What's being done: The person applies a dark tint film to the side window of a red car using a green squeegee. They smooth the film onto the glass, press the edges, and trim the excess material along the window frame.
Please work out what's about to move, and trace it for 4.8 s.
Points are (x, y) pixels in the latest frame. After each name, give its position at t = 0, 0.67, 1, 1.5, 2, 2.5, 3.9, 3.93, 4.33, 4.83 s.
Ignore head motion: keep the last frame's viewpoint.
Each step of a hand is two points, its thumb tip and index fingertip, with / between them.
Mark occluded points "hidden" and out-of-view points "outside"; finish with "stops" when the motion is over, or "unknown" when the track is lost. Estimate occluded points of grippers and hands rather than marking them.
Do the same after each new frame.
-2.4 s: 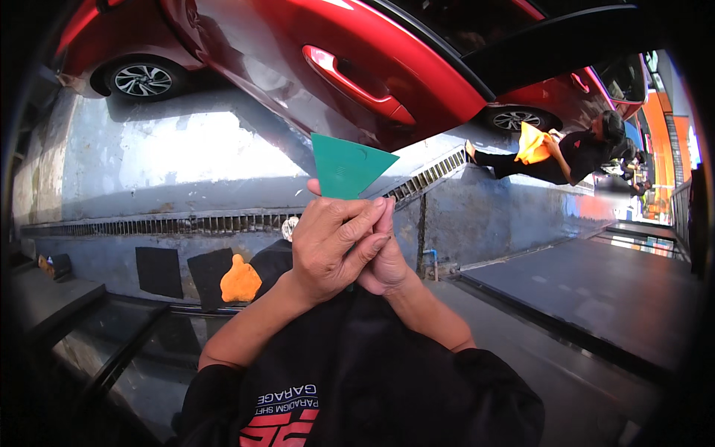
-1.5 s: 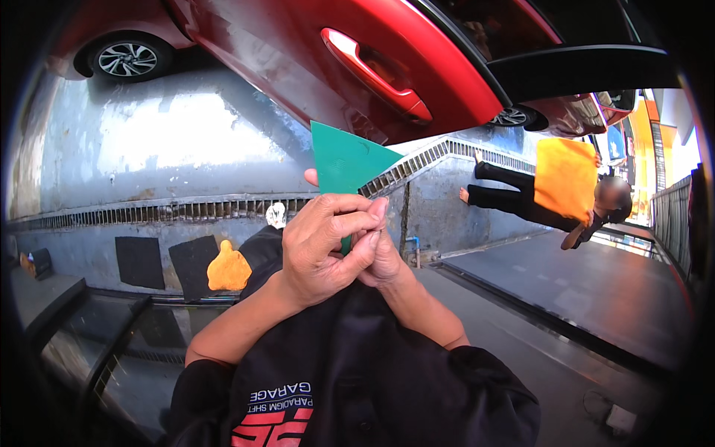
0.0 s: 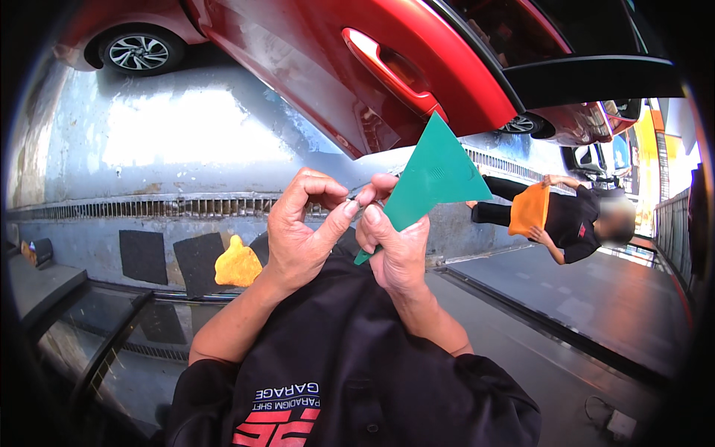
green triangular squeegee: (430, 179) (396, 158) (385, 156) (392, 147) (373, 146) (346, 163) (544, 173) (556, 172) (583, 112) (572, 84)
left hand: (352, 206)/(341, 193) (360, 209)/(371, 183) (373, 218)/(385, 198) (372, 204)/(371, 191) (366, 194)/(364, 172) (382, 218)/(379, 195) (604, 61)/(622, 67) (624, 67)/(640, 73) unknown
right hand: (369, 209)/(377, 177) (398, 179)/(355, 168) (403, 174)/(347, 161) (396, 173)/(347, 156) (397, 173)/(335, 164) (382, 184)/(334, 182) (526, 189)/(507, 148) (538, 182)/(523, 145) (579, 111)/(570, 88) (576, 92)/(556, 62)

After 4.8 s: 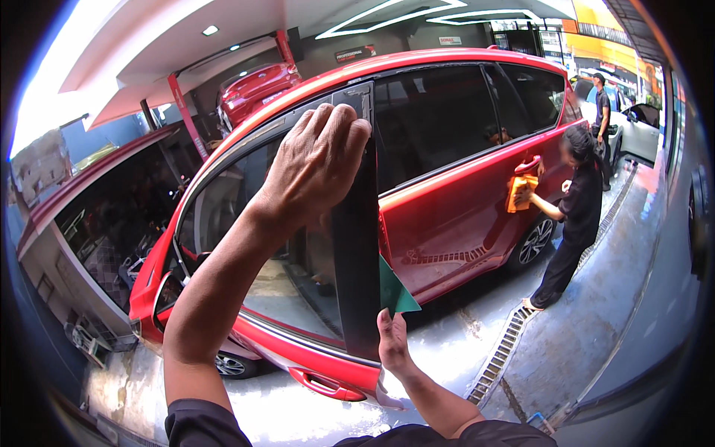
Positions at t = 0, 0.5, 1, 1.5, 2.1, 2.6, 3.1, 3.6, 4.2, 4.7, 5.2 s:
green triangular squeegee: (392, 295) (394, 295) (394, 297) (393, 297) (395, 294) (394, 293) (397, 290) (400, 289) (413, 289) (425, 285) (427, 287)
left hand: (359, 145)/(359, 134) (369, 134)/(364, 86) (374, 125)/(378, 98) (373, 123)/(377, 91) (375, 131)/(363, 68) (378, 129)/(370, 79) (379, 124)/(371, 74) (375, 104)/(367, 74) (383, 119)/(377, 75) (221, 138)/(310, 87) (242, 169)/(277, 148)
right hand: (381, 312)/(374, 291) (383, 310)/(379, 291) (384, 313)/(379, 305) (384, 313)/(379, 304) (389, 312)/(372, 300) (388, 312)/(376, 292) (388, 309)/(372, 293) (394, 307)/(381, 292) (400, 305)/(392, 292) (411, 307)/(403, 292) (409, 306)/(397, 291)

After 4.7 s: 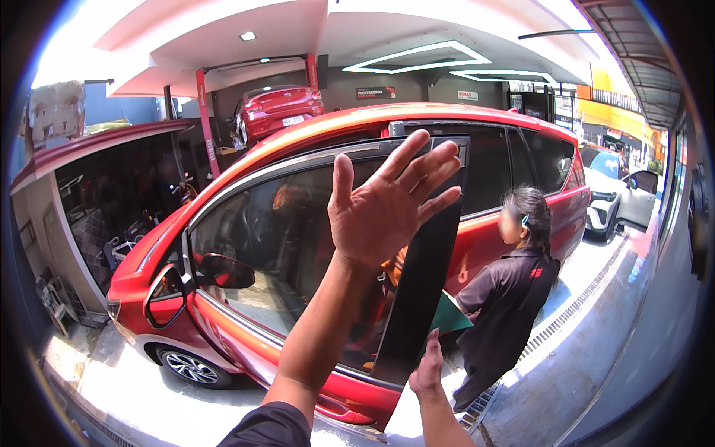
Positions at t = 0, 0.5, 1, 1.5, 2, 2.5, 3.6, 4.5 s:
green triangular squeegee: (448, 316) (455, 316) (462, 319) (484, 336) (463, 354) (362, 311) (404, 129) (408, 130)
left hand: (342, 143)/(427, 127) (341, 178)/(388, 170) (316, 228)/(330, 267) (316, 266)/(320, 289) (294, 280)/(313, 302) (333, 299)/(372, 272) (394, 138)/(390, 111) (395, 141)/(389, 109)
right hand: (436, 334)/(424, 322) (439, 332)/(424, 319) (444, 336)/(432, 320) (455, 339)/(454, 318) (451, 365)/(430, 336) (373, 361)/(373, 348) (429, 211)/(456, 164) (448, 211)/(465, 169)

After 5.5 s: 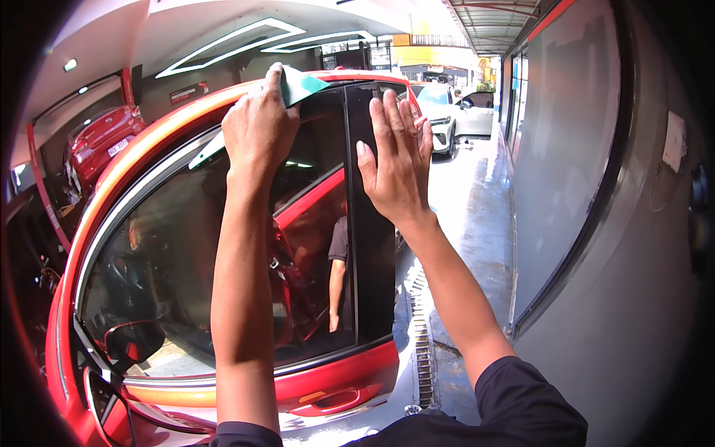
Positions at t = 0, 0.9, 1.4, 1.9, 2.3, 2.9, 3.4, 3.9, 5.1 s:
right hand: (361, 146)/(375, 100) (353, 139)/(370, 91) (354, 142)/(369, 96) (351, 141)/(370, 92) (353, 152)/(370, 105) (348, 152)/(370, 101) (356, 140)/(379, 93) (373, 126)/(384, 94) (363, 109)/(375, 80)

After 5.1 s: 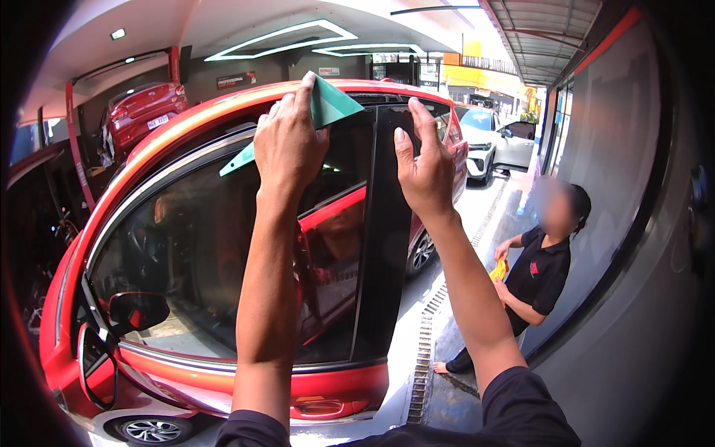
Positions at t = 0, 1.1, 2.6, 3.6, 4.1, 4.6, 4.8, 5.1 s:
left hand: (318, 122)/(307, 77) (322, 121)/(310, 77) (319, 121)/(312, 74) (313, 117)/(307, 74) (312, 119)/(303, 76) (317, 109)/(310, 90) (314, 106)/(309, 91) (311, 105)/(308, 91)
right hand: (395, 134)/(410, 106) (403, 96)/(401, 103) (398, 106)/(390, 105) (371, 100)/(378, 104) (435, 106)/(417, 85) (388, 104)/(384, 102) (388, 107)/(381, 109) (374, 94)/(372, 93)

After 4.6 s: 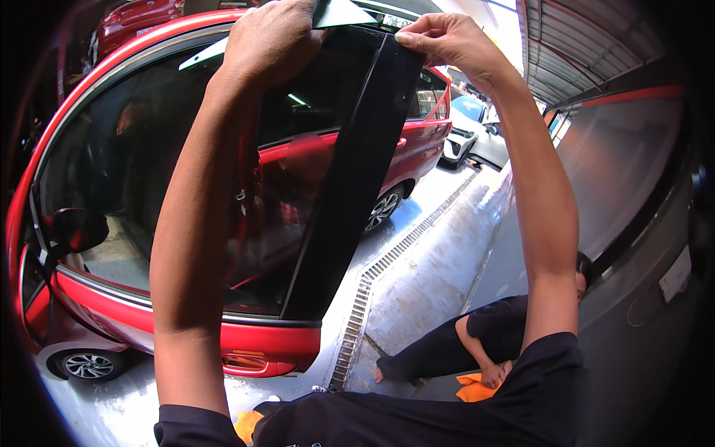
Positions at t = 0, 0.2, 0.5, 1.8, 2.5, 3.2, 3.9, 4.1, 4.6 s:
green triangular squeegee: (333, 15) (334, 21) (328, 19) (261, 362) (293, 369) (346, 357) (376, 322) (406, 289) (402, 291)
left hand: (315, 21)/(315, 2) (313, 16)/(314, 1) (310, 16)/(312, 3) (289, 359)/(276, 357) (314, 361)/(315, 355) (313, 351)/(348, 339) (312, 318)/(353, 302) (327, 318)/(344, 337) (345, 315)/(354, 338)
right hand: (401, 38)/(395, 37) (401, 39)/(390, 41) (386, 27)/(383, 27) (336, 333)/(320, 390) (320, 349)/(323, 403) (366, 349)/(362, 326) (388, 352)/(373, 355) (408, 320)/(394, 324) (410, 318)/(385, 327)

